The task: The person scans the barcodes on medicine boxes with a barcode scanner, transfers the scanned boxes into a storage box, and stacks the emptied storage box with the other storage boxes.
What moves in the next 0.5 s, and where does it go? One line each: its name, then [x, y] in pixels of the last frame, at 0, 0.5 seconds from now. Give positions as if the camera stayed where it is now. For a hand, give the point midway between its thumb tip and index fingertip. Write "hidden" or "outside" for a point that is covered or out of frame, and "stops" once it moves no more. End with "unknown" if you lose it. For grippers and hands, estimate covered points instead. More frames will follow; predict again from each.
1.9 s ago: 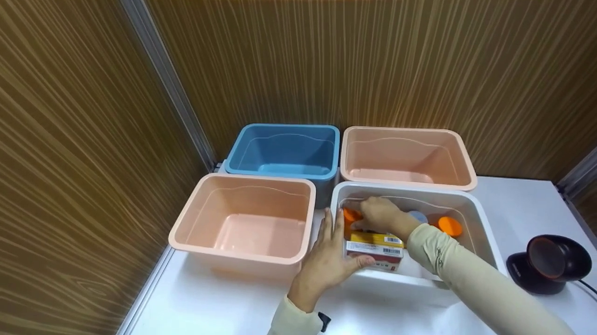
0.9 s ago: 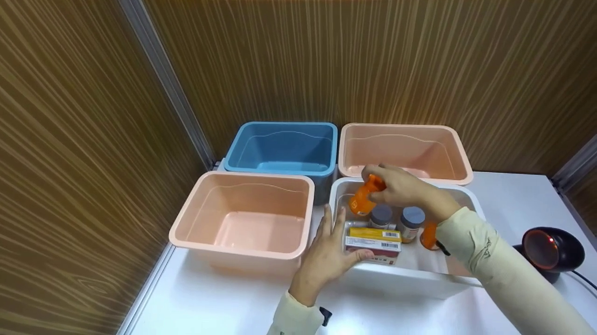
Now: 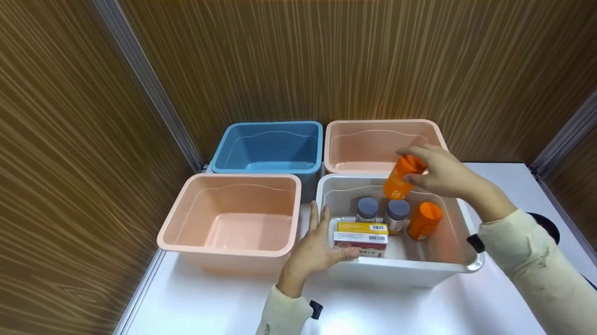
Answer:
orange medicine bottle: [402, 178] [448, 181]
right hand: [406, 165] [455, 169]

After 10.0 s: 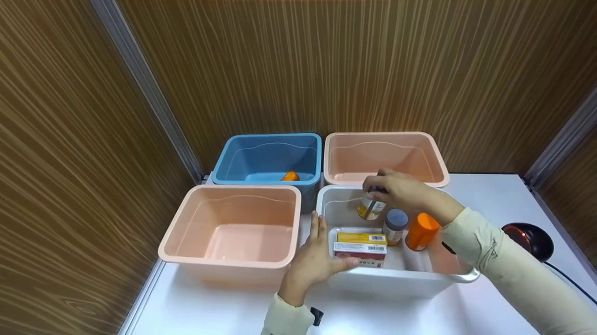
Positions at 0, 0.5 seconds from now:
right hand: [371, 195] [382, 188]

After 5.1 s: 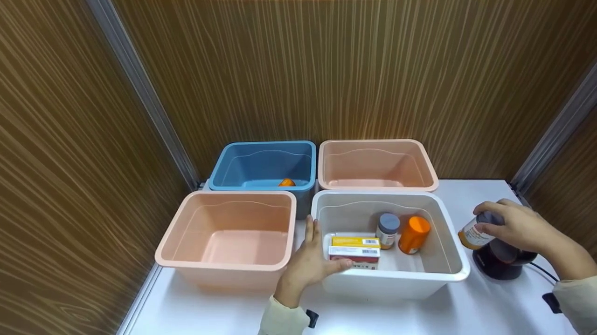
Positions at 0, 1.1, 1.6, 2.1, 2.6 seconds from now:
white bottle with gray cap: [479, 230] [480, 199] [481, 238] [480, 224] [468, 196]
right hand: [479, 219] [491, 197] [482, 228] [485, 212] [470, 181]

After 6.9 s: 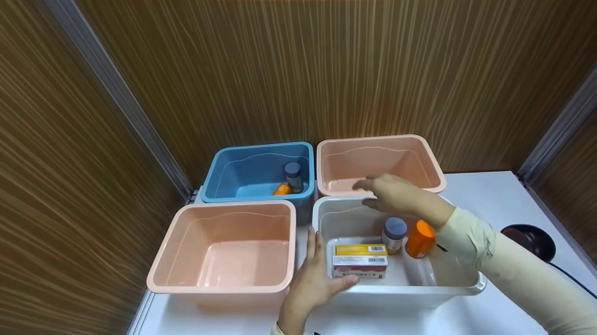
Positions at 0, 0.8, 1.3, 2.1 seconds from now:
white bottle with gray cap: [394, 234] [392, 238] [387, 235] [394, 222]
right hand: [362, 196] [398, 234] [385, 223] [389, 211]

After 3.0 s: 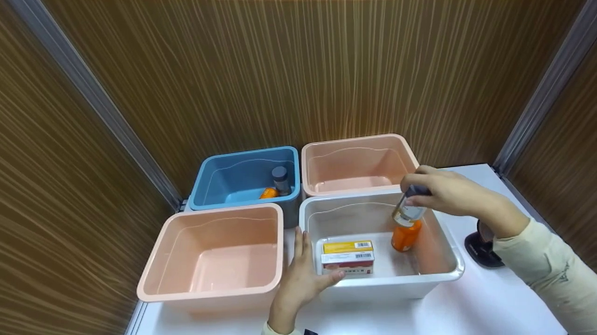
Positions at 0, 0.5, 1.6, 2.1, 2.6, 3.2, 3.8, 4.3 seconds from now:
white bottle with gray cap: [410, 206] [437, 197] [467, 227] [464, 224] [461, 222] [466, 221] stops
right hand: [408, 197] [441, 182] [466, 216] [462, 212] [459, 210] [467, 211] stops

